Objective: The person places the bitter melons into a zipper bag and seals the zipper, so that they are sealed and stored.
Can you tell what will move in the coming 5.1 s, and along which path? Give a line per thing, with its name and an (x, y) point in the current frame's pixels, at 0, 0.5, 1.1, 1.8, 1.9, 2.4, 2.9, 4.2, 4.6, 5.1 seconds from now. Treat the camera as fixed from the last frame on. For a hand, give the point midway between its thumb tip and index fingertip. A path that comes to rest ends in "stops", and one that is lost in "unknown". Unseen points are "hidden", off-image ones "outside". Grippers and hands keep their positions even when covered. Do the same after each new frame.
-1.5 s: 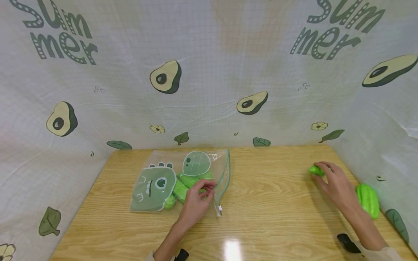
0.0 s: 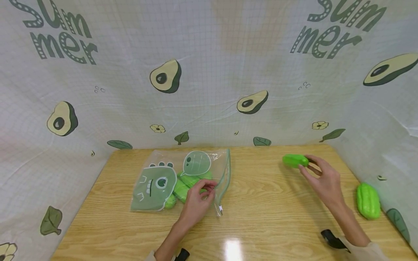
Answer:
green bitter melon: (296, 161) (287, 160) (276, 161) (263, 162) (262, 162) (252, 163) (245, 164) (229, 169) (226, 169) (222, 171)
right hand: (308, 164) (299, 164) (289, 164) (278, 164) (276, 163) (267, 164) (258, 164) (240, 168) (237, 169) (235, 170)

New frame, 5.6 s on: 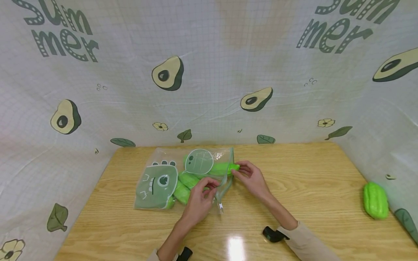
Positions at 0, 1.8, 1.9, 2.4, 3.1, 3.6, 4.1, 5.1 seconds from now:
green bitter melon: (223, 169) (215, 168) (214, 168) (212, 168) (209, 167) (207, 167) (205, 168) (204, 172)
right hand: (236, 170) (228, 170) (227, 170) (225, 170) (221, 170) (220, 171) (218, 171) (226, 173)

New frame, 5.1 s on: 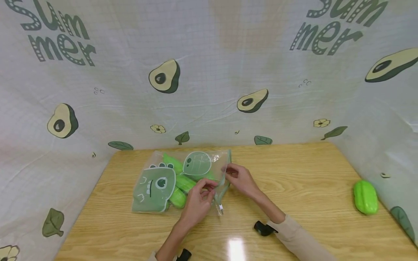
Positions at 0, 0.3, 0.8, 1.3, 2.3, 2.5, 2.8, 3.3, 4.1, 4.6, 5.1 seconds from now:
right hand: (224, 174) (226, 175) (232, 175) (242, 176) (263, 180) (267, 181) (274, 182) (285, 183) (314, 185) (337, 188) (355, 193)

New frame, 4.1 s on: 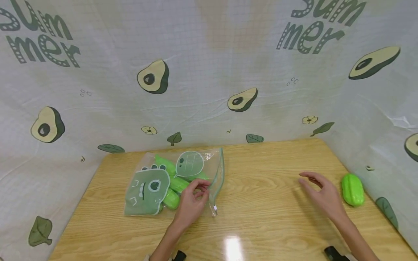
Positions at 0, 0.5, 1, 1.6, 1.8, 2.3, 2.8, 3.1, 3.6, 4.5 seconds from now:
green bitter melon: (353, 190) (353, 190) (353, 190) (353, 189) (353, 189) (352, 189) (345, 184) (339, 182) (325, 177) (305, 174)
right hand: (304, 180) (325, 183) (342, 187) (356, 191) (357, 193) (359, 194) (355, 188) (349, 185) (335, 182) (315, 178)

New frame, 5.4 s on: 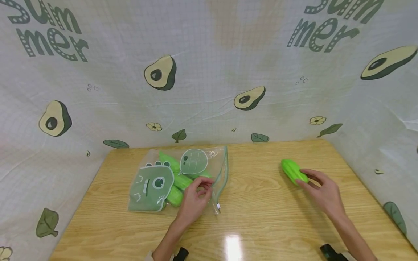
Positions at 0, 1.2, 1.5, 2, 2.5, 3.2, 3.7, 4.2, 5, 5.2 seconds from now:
green bitter melon: (295, 173) (273, 171) (267, 171) (258, 171) (249, 171) (241, 170) (242, 168) (235, 170) (225, 168) (222, 168)
right hand: (304, 177) (281, 177) (275, 177) (266, 177) (256, 177) (248, 176) (248, 175) (241, 176) (231, 174) (230, 172)

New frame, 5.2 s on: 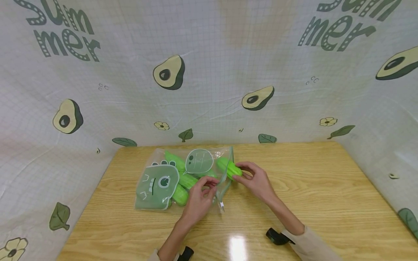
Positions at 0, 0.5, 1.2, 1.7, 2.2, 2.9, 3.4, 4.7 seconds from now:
green bitter melon: (229, 168) (225, 167) (217, 168) (215, 167) (213, 168) stops
left hand: (219, 188) (219, 188) (219, 188) (220, 188) (220, 188) (223, 191) (224, 196) (224, 218)
right hand: (236, 173) (231, 172) (227, 173) (225, 174) (224, 175) (231, 175) (237, 180) (238, 204)

